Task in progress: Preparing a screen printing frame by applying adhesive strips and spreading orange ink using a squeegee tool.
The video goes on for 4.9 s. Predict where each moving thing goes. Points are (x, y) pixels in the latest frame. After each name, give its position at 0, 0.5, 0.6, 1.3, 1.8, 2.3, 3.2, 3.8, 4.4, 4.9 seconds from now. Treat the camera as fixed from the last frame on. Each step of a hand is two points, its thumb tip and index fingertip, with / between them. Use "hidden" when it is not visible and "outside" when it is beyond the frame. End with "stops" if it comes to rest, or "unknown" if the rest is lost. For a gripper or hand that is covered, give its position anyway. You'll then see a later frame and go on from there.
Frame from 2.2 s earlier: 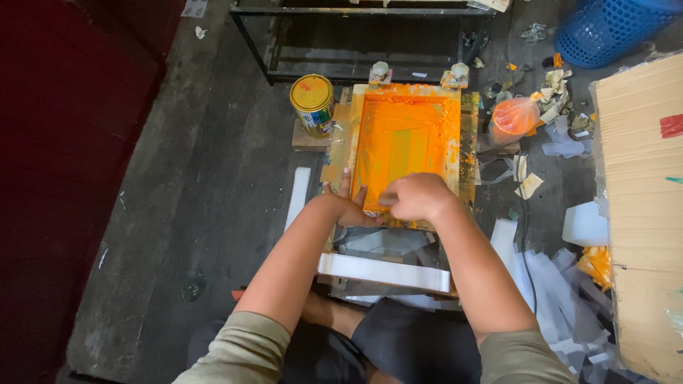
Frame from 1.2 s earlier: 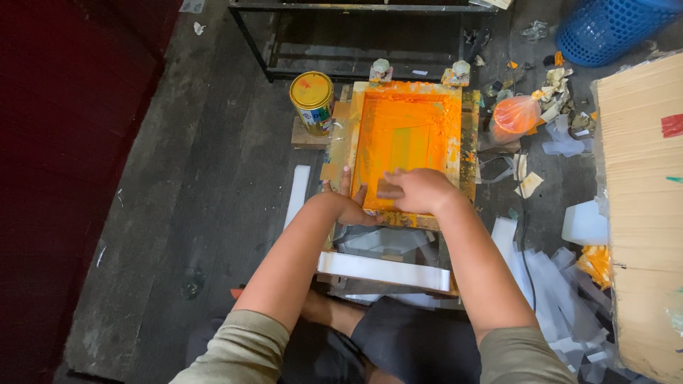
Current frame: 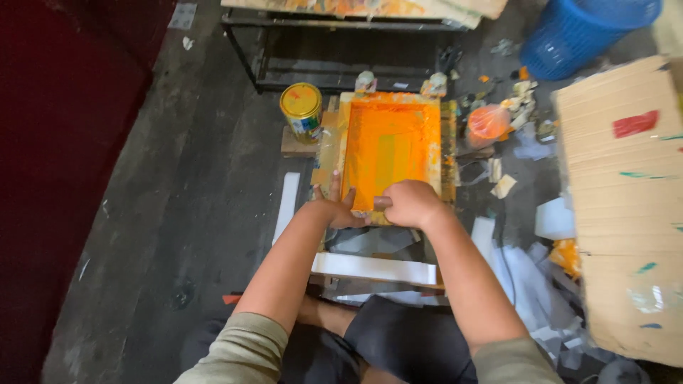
wooden squeegee: (393, 204) (440, 220) (441, 213) (428, 217) (433, 215) (450, 195) (457, 187) (432, 199) (423, 207) (423, 207)
translucent white strip: hidden hidden hidden hidden hidden (391, 224) (394, 217) (372, 268) (371, 246) (381, 253)
left hand: (371, 221)/(351, 187) (367, 229)/(351, 189) (368, 229)/(352, 190) (359, 232)/(344, 182) (352, 237)/(316, 197) (369, 258)/(376, 248) (375, 238)/(381, 231) (321, 252)/(330, 249) (320, 235)/(322, 231) (353, 247)/(356, 246)
right hand: (395, 211)/(387, 204) (441, 229)/(437, 201) (440, 221)/(437, 192) (415, 232)/(415, 197) (411, 232)/(408, 201) (417, 211)/(414, 198) (417, 207)/(425, 189) (406, 221)/(418, 194) (380, 236)/(379, 199) (361, 246)/(348, 221)

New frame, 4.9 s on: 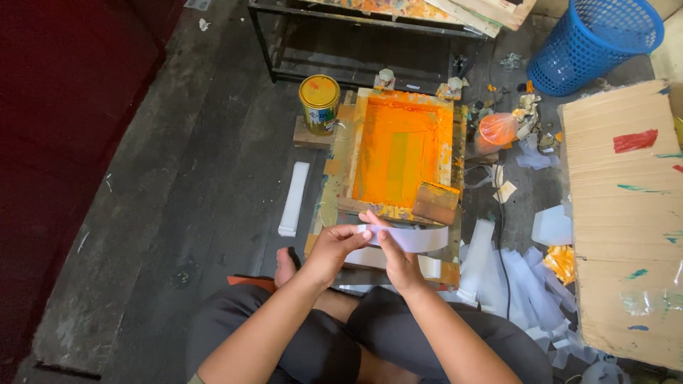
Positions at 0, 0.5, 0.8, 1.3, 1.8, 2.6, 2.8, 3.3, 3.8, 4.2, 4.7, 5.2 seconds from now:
translucent white strip: (403, 239) (397, 219) (387, 211) (377, 208) (367, 212) (346, 231) (365, 215) (381, 206) (382, 204) (382, 204) (386, 200) (387, 199)
left hand: (371, 235)/(373, 234) (342, 211)/(343, 211) (330, 202)/(331, 204) (321, 197)/(323, 202) (321, 199)/(337, 188) (373, 226)/(384, 217) (343, 214)/(339, 214) (328, 199)/(333, 203) (328, 200)/(328, 195) (326, 201)/(329, 197) (322, 217)/(331, 186) (322, 204)/(328, 185)
right hand: (382, 233)/(368, 209) (420, 216)/(403, 198) (431, 207)/(416, 196) (425, 208)/(416, 203) (413, 214)/(408, 203) (379, 237)/(378, 226) (407, 221)/(406, 212) (427, 211)/(429, 204) (430, 211)/(428, 202) (434, 211)/(428, 206) (450, 226)/(434, 200) (455, 216)/(438, 195)

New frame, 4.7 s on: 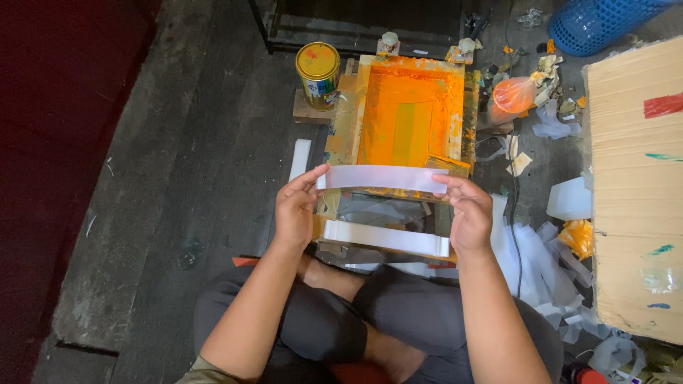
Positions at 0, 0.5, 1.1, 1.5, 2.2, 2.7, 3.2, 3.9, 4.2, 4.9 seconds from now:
translucent white strip: (382, 177) (383, 176) (385, 178) (397, 185) (433, 217) (443, 221) (399, 196) (370, 186) (367, 185) (355, 185)
left hand: (316, 197)/(325, 164) (317, 183)/(323, 162) (329, 188)/(326, 165) (336, 191)/(333, 169) (372, 215)/(375, 191) (380, 227)/(383, 204) (337, 187)/(332, 171) (319, 177)/(310, 165) (319, 176)/(303, 158) (305, 175)/(311, 154)
right hand: (453, 202)/(436, 175) (459, 192)/(441, 169) (457, 188)/(448, 160) (451, 191)/(438, 159) (399, 210)/(387, 178) (396, 209)/(378, 186) (422, 195)/(405, 175) (424, 190)/(414, 179) (428, 188)/(420, 176) (418, 193)/(412, 177)

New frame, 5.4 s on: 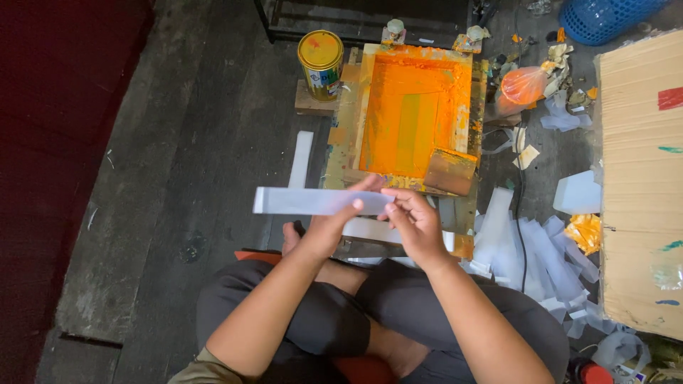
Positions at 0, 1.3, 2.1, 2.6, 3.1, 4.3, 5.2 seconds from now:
translucent white strip: (323, 202) (384, 186) (396, 179) (396, 174) (391, 175) (426, 216) (406, 206)
left hand: (360, 202)/(372, 173) (354, 179)/(332, 189) (342, 178)/(338, 176) (333, 178)/(337, 175) (337, 180)/(333, 165) (382, 225)/(380, 210) (349, 195)/(333, 193)
right hand: (389, 206)/(384, 190) (451, 182)/(446, 168) (462, 180)/(459, 170) (462, 186)/(459, 178) (442, 182)/(445, 176) (386, 217)/(379, 202) (397, 206)/(393, 190)

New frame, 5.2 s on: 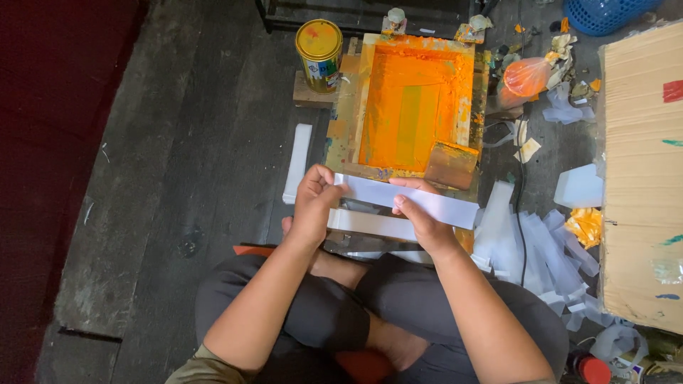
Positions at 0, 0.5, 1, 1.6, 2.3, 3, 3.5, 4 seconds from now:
translucent white strip: (406, 198) (366, 183) (353, 180) (350, 178) (342, 203) (357, 190) (383, 177) (366, 170)
left hand: (347, 188)/(331, 185) (310, 172)/(292, 181) (298, 170)/(282, 177) (320, 185)/(340, 148) (382, 204)/(384, 197) (360, 182)/(351, 190) (333, 169)/(339, 172) (320, 159)/(323, 149)
right hand: (396, 199)/(392, 182) (407, 193)/(401, 176) (408, 189)/(402, 173) (409, 187)/(406, 172) (383, 206)/(373, 191) (418, 186)/(413, 171) (444, 178)/(440, 163) (419, 184)/(422, 163)

